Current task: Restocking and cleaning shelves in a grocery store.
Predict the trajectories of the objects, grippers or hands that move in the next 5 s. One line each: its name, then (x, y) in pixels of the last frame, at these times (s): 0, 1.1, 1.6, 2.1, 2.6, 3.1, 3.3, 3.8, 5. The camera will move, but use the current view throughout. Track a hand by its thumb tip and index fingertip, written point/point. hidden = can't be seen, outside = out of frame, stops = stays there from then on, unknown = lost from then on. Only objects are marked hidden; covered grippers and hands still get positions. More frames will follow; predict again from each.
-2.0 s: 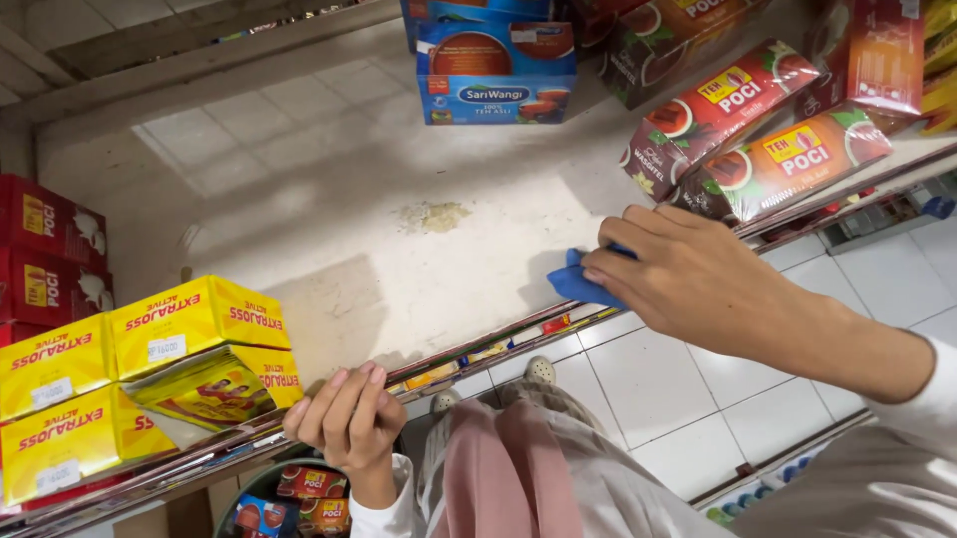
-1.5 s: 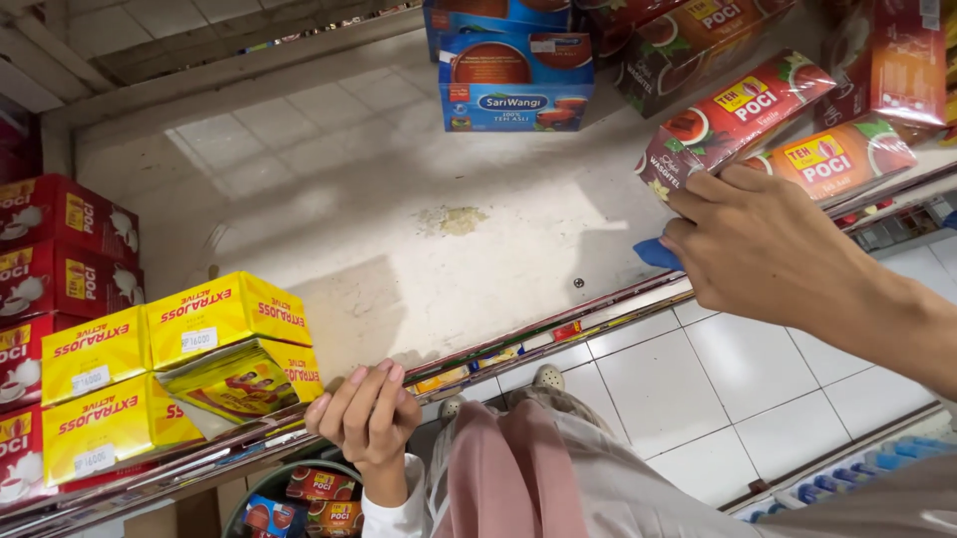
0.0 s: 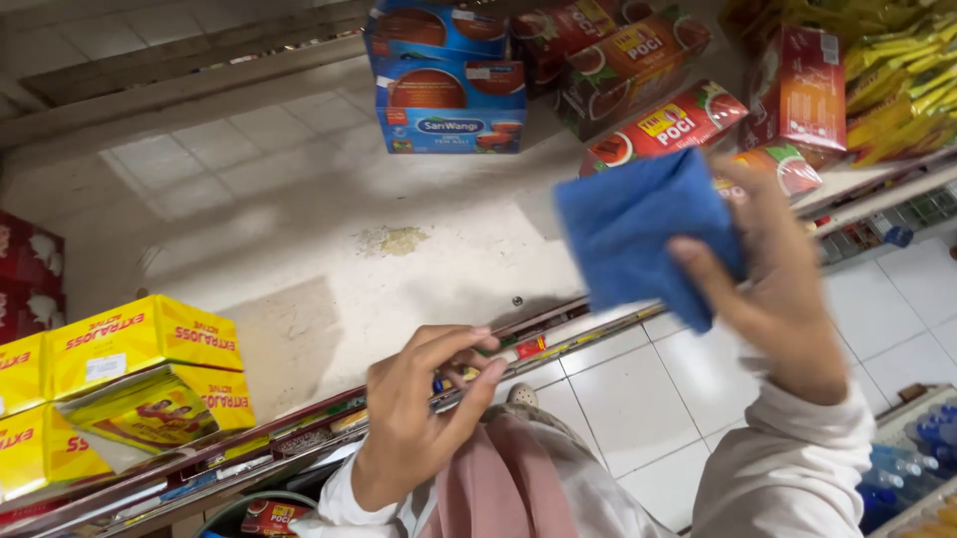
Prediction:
blue cleaning cloth: (650, 236) (752, 158) (752, 158) (752, 158) (752, 158) (752, 158) (752, 158) (752, 158) hidden
blue SariWangi tea box: (450, 106) (444, 88) (438, 137) (424, 215) (431, 259) (439, 286) (447, 281) (449, 283) (386, 315)
blue SariWangi tea box: (435, 33) (435, 33) (435, 33) (435, 33) (407, 22) (432, 154) (445, 193) (410, 215) (316, 258)
left hand: (499, 364)/(479, 328) (379, 331)/(375, 314) unknown
right hand: (676, 249)/(697, 177) (487, 128)/outside (492, 163)/(472, 44) (511, 249)/(454, 182) (466, 105)/outside (507, 180)/(470, 87) (519, 222)/(473, 129) (488, 229)/(433, 171) (384, 273)/(394, 183)

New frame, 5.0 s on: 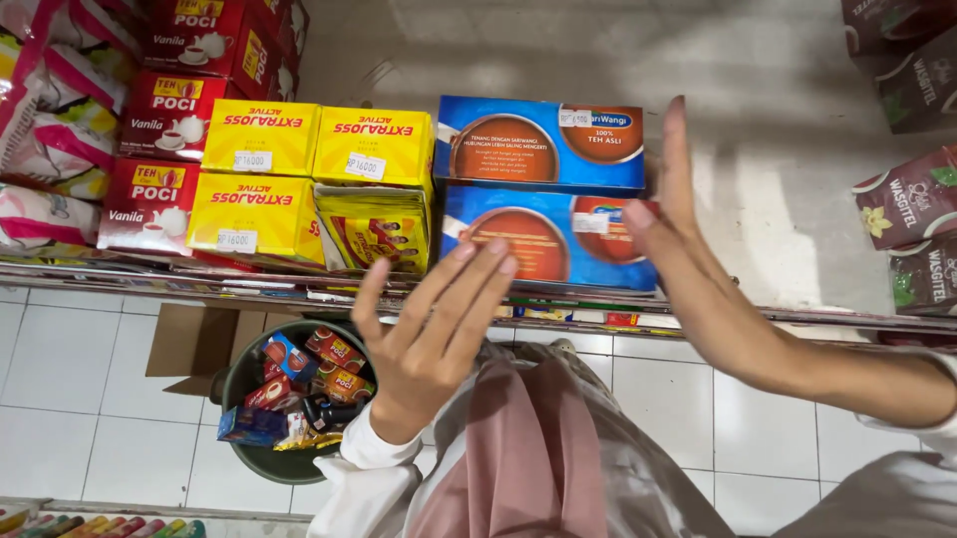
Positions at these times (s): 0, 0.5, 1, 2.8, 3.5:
blue SariWangi tea box: (540, 143) (549, 161) (557, 168) hidden hidden
left hand: (507, 286)/(515, 261) (510, 295)/(500, 281) (537, 304)/(543, 289) outside (260, 425)/(233, 442)
right hand: (638, 207)/(685, 108) (695, 68)/(624, 57) (583, 135)/(554, 124) (434, 203)/(442, 184) (357, 408)/(341, 384)

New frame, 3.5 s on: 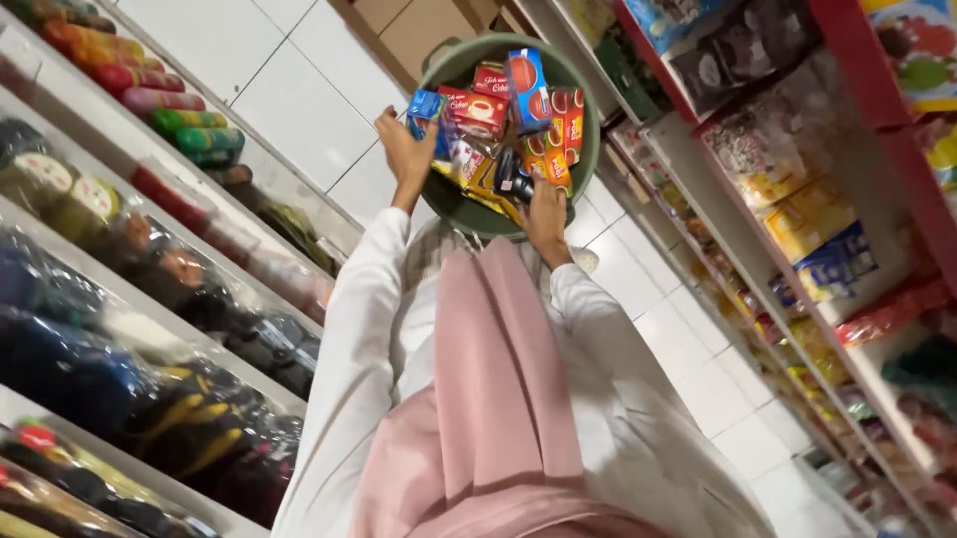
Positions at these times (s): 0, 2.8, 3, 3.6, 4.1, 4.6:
blue cleaning cloth: hidden hidden outside (771, 505) (702, 471) (704, 453)
blue SariWangi tea box: (428, 118) (760, 443) (771, 465) (747, 460) (743, 457) (727, 428)
left hand: (432, 116)/(390, 102) (737, 401)/(763, 338) (758, 426)/(779, 346) (698, 402)/(724, 312) (689, 399)/(706, 303) (674, 378)/(691, 296)

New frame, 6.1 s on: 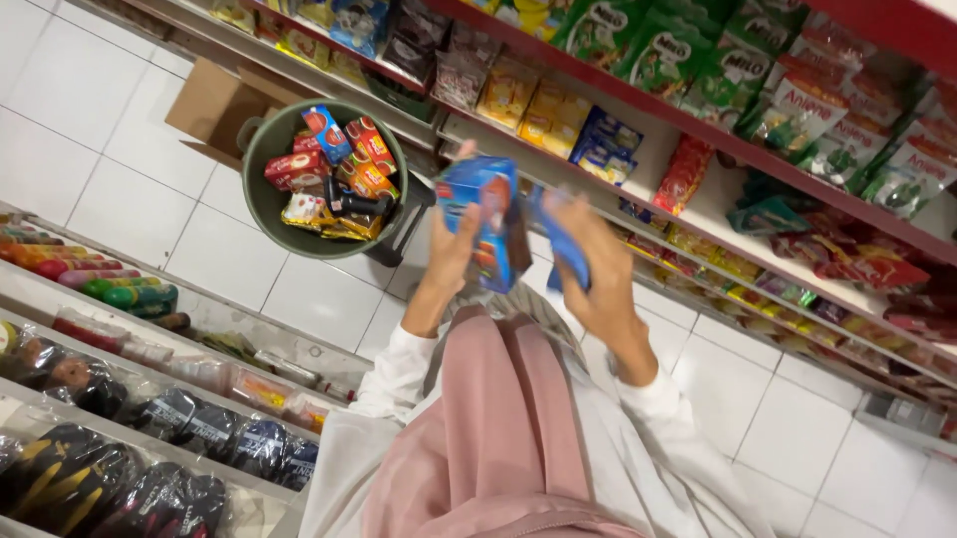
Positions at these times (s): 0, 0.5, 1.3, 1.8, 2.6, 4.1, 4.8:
blue cleaning cloth: (559, 244) (564, 260) (539, 278) (585, 263) (519, 225) (563, 263) (584, 256)
blue SariWangi tea box: (483, 220) (471, 225) (477, 227) (494, 243) (486, 221) (529, 251) (538, 282)
left hand: (475, 212)/(471, 153) (449, 210)/(445, 161) (424, 203)/(475, 184) (457, 210)/(487, 190) (465, 214)/(472, 188) (563, 274)/(533, 207) (541, 302)/(546, 232)
right hand: (552, 268)/(527, 223) (558, 280)/(534, 232) (530, 290)/(531, 250) (553, 263)/(560, 226) (498, 264)/(508, 200) (580, 300)/(540, 266) (641, 256)/(578, 274)

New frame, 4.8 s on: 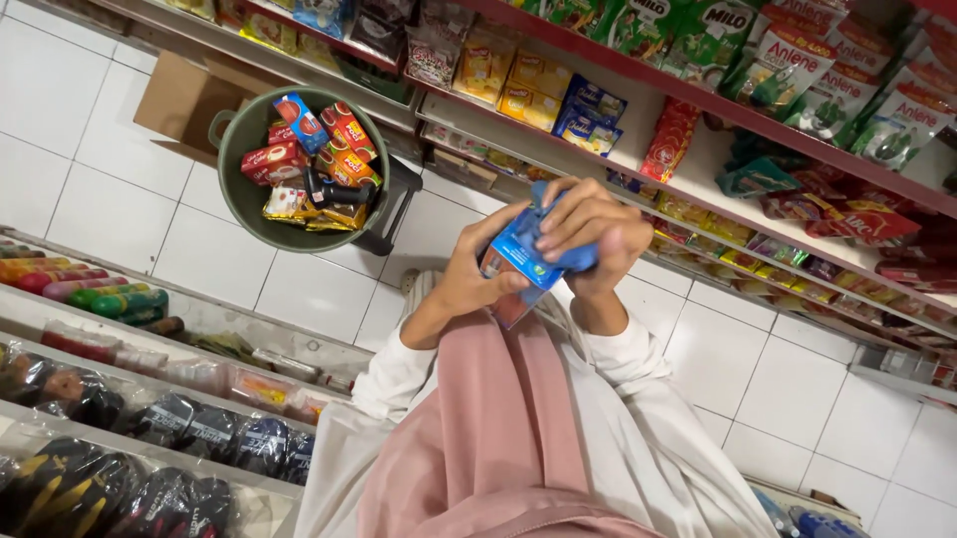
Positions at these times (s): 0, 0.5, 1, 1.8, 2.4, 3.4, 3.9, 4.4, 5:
blue cleaning cloth: (565, 236) (511, 229) (566, 219) (523, 180) (575, 213) (581, 205) (605, 214) (644, 248) (852, 22)
blue SariWangi tea box: (522, 263) (475, 203) (443, 184) (481, 184) (500, 201) (495, 247) (551, 268) (576, 289) (443, 237)
left hand: (524, 284)/(529, 210) (448, 204)/(464, 170) (365, 178)/(389, 123) (456, 172)/(488, 167) (472, 177)/(504, 179) (498, 267)/(500, 217) (549, 300)/(560, 215) (554, 325)/(589, 241) (431, 268)/(427, 218)
right hand: (624, 234)/(560, 255) (498, 273)/(506, 214) (594, 230)/(566, 209) (487, 209)/(524, 144) (569, 223)/(560, 206) (618, 179)/(598, 156) (637, 205)/(613, 183) (646, 265)/(638, 241) outside

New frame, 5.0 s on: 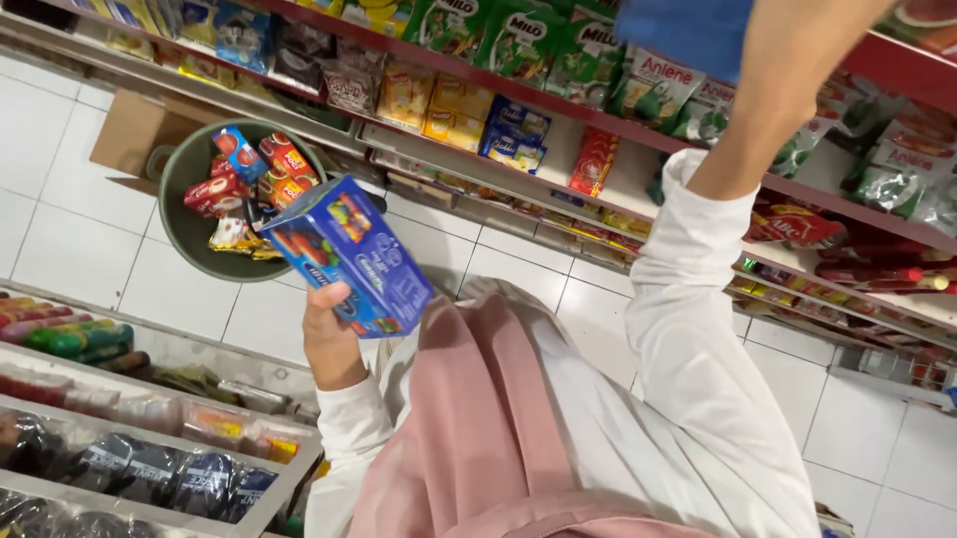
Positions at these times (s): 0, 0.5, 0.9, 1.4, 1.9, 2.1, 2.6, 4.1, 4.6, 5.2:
blue cleaning cloth: (685, 33) (658, 68) hidden hidden hidden hidden hidden hidden hidden (441, 41)
blue SariWangi tea box: (350, 257) (170, 320) (117, 383) (155, 385) (183, 387) (166, 383) (134, 309) (130, 323) (181, 396) (201, 240)
black handheld barcode scanner: (260, 218) (260, 218) (260, 218) (284, 273) (309, 253) (267, 254) (396, 247) (333, 237) (279, 258) hidden
left hand: (334, 288)/(337, 240) (127, 363)/(157, 271) (83, 432)/(102, 335) (112, 415)/(140, 362) (150, 411)/(167, 375) (137, 410)/(155, 374) (85, 323)/(124, 286) (127, 337)/(122, 321) (155, 417)/(177, 396) (214, 265)/(160, 216)
right hand: outside (738, 41)/(755, 13) unknown

